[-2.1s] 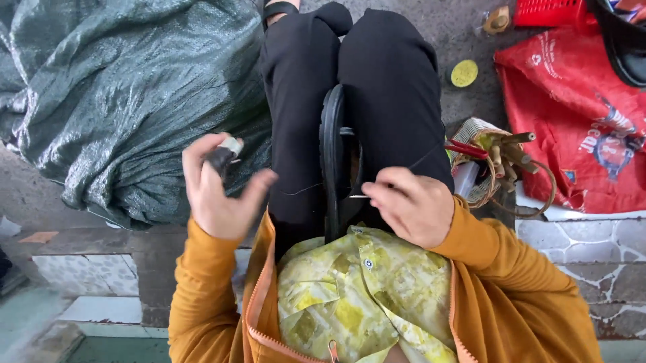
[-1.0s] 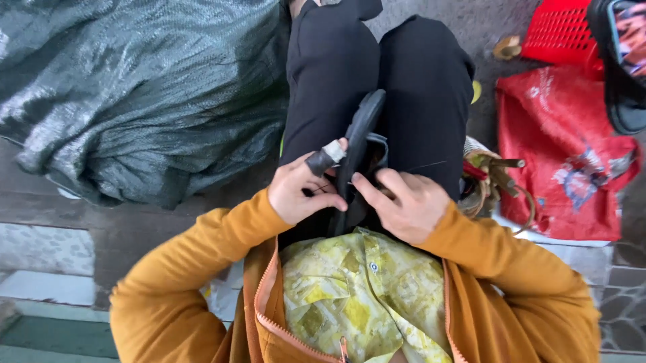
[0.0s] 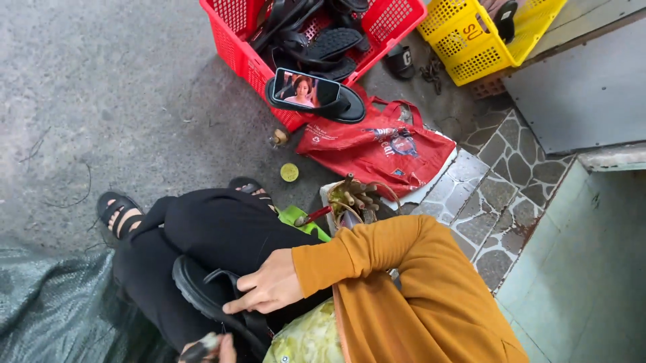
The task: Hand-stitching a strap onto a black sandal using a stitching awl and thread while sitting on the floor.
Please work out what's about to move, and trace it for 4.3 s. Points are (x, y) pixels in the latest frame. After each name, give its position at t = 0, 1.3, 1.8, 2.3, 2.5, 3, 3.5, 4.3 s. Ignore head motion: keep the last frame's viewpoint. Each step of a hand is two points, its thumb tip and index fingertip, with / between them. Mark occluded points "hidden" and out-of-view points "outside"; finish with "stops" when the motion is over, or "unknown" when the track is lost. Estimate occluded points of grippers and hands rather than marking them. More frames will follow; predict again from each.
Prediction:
black flip-flop sandal: (220, 302) (229, 271) (229, 277) (241, 275) (238, 280) (234, 281) (233, 280) (236, 276)
wooden-handled stitching awl: hidden (275, 268) (261, 289) (290, 254) (294, 277) (277, 267) (261, 271) (260, 278)
thin black thread: hidden hidden (251, 308) (242, 314) (263, 231) (199, 305) (275, 236) hidden
left hand: (242, 331)/(225, 335) (251, 317)/(242, 331) (254, 322)/(250, 337) (233, 336)/(245, 337) (173, 341)/(194, 331) (134, 303)/(91, 294) (253, 315)/(206, 280) (234, 332)/(236, 319)
right hand: (255, 309)/(228, 311) (253, 288)/(248, 292) (267, 281)/(265, 279) (310, 232)/(286, 226) (289, 270)/(259, 270) (277, 273)/(248, 279) (261, 275)/(231, 287) (259, 292)/(241, 285)

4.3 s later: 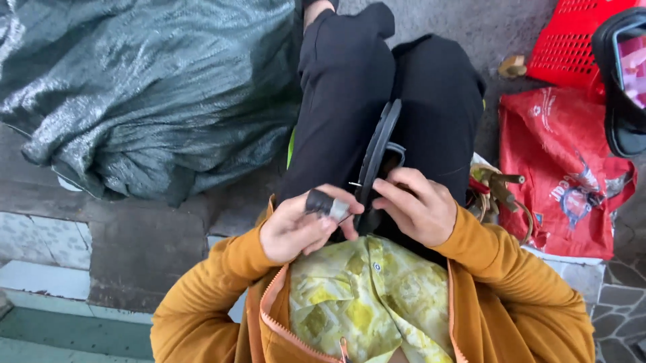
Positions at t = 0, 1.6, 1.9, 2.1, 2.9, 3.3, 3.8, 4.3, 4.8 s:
black flip-flop sandal: (378, 166) (374, 168) (378, 168) (372, 175) (372, 173) (369, 172) (363, 162) (374, 168) (368, 171)
wooden-handled stitching awl: (392, 188) (402, 193) (402, 199) (402, 203) (403, 218) (418, 192) (398, 181) (404, 183) (406, 179)
thin black thread: hidden (377, 197) (425, 172) (405, 112) (465, 134) (336, 164) (441, 128) (394, 158) (352, 185)
left hand: (341, 215)/(348, 204) (357, 212)/(346, 223) (359, 217)/(347, 214) (345, 196)/(323, 177) (262, 95)/(298, 101) (288, 84)/(270, 57) (353, 200)/(346, 149) (353, 209)/(332, 198) (344, 198)/(336, 169)
right hand: (375, 196)/(373, 179) (414, 192)/(402, 190) (565, 137)/(557, 153) (517, 175)/(509, 150) (395, 206)/(385, 195) (406, 193)/(383, 174) (395, 182)/(355, 166) (379, 192)/(381, 170) (392, 194)/(372, 173)

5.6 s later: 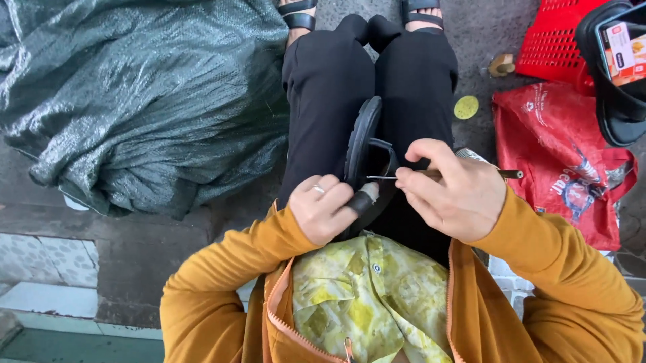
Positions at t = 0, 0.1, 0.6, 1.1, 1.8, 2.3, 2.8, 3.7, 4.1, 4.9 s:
wooden-handled stitching awl: (419, 176) (408, 182) (392, 181) (420, 165) (401, 173) (377, 175) (385, 172) (411, 183) (404, 186) (390, 192)
thin black thread: (368, 182) (364, 186) (357, 191) (404, 141) (320, 144) (373, 145) (420, 146) (367, 188) (416, 147) (332, 138)
left hand: (364, 198)/(349, 211) (362, 202)/(348, 212) (345, 209)/(337, 215) (328, 202)/(334, 207) (315, 124)/(296, 65) (356, 197)/(345, 134) (329, 183)/(330, 170) (357, 201)/(351, 208) (350, 199)/(328, 178) (288, 38)/(322, 71)
right hand: (408, 183)/(402, 173) (403, 184)/(399, 177) (389, 186)/(387, 181) (440, 177)/(435, 157) (395, 177)/(369, 160) (370, 179)/(344, 163) (366, 180)/(360, 165) (410, 190)/(401, 182) (590, 124)/(596, 110) (384, 182)/(365, 164)

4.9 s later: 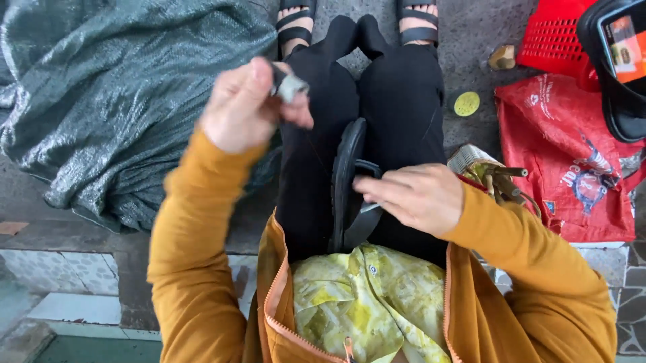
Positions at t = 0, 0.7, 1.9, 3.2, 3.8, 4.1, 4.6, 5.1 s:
wooden-handled stitching awl: (380, 204) (371, 184) hidden (373, 197) (402, 204) (381, 213) (394, 179) (390, 176)
thin black thread: (318, 156) (403, 143) hidden (376, 126) (378, 120) (387, 129) (380, 116) (381, 116)
left hand: (265, 63)/(304, 90) (347, 205)/(333, 139) (351, 197)/(360, 179) (297, 165)/(337, 176) (309, 147)/(318, 179) (256, 70)/(289, 82) (348, 189)/(327, 135) (347, 196)/(335, 146)
right hand: (374, 194)/(354, 177) (361, 186)/(338, 173) (431, 196)/(402, 189) (371, 183)/(358, 176) (374, 204)/(366, 191) (377, 195)/(359, 185) (386, 188)/(364, 169) (384, 186)/(345, 166)

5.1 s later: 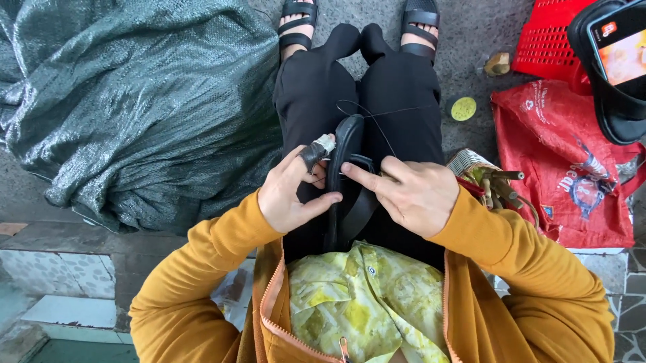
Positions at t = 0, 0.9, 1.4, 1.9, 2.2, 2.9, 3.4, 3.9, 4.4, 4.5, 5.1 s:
black flip-flop sandal: (345, 182) (345, 189) (348, 176) (344, 174) (351, 177) (352, 170) (353, 175) (353, 175) (356, 172) (355, 171) (347, 177)
wooden-handled stitching awl: (385, 175) (367, 181) (378, 166) (371, 161) (376, 166) (389, 186) (398, 176) (388, 172) (394, 161) (394, 161) (370, 164)
thin black thread: (376, 116) (376, 92) (368, 84) (371, 116) (397, 102) (364, 187) (373, 194) (419, 118) (333, 140) (331, 132) (424, 116)
left hand: (342, 196)/(330, 146) (328, 181)/(322, 161) (309, 161)/(309, 141) (322, 188)/(325, 177) (336, 182)/(319, 138) (349, 188)/(352, 184) (339, 194)/(328, 195) (323, 168)/(327, 180) (283, 48)/(282, 38) (316, 111)/(304, 74) (349, 188)/(343, 124)
right hand: (379, 185)/(340, 166) (356, 189)/(345, 171) (366, 177)/(353, 160) (363, 163)/(342, 148) (364, 174)/(349, 157) (398, 185)/(385, 176) (422, 182)/(427, 187) (383, 185)/(371, 155) (381, 172)/(359, 155) (385, 170)/(360, 155) (363, 174)/(349, 155)

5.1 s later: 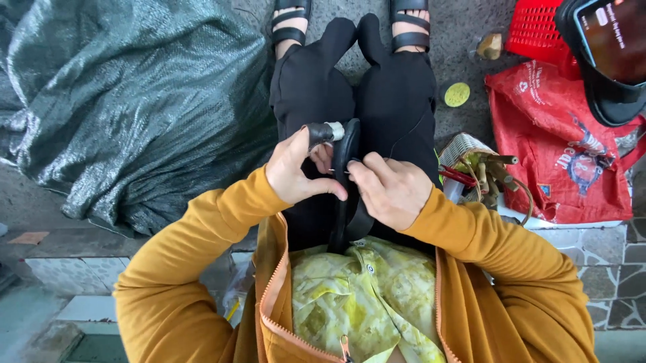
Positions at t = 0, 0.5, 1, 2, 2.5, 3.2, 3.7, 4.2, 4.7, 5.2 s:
black flip-flop sandal: (345, 184) (357, 176) (350, 185) stops
wooden-handled stitching awl: (367, 171) (412, 176) stops
smartphone: (614, 36) (614, 36) (614, 36) (614, 36) (614, 36) (614, 36) (593, 1) outside (599, 16) (594, 11)
left hand: (348, 195)/(337, 130) (371, 250)/(375, 226) (350, 231)/(355, 198) (230, 272)/(237, 259) unknown
right hand: (361, 180)/(346, 162) (362, 253)/(356, 242) (385, 214)/(382, 186) (466, 122)/(468, 109) (450, 122)/(449, 109) (499, 104)/(501, 101) outside outside (622, 34)/(618, 33) (613, 30)/(607, 35)

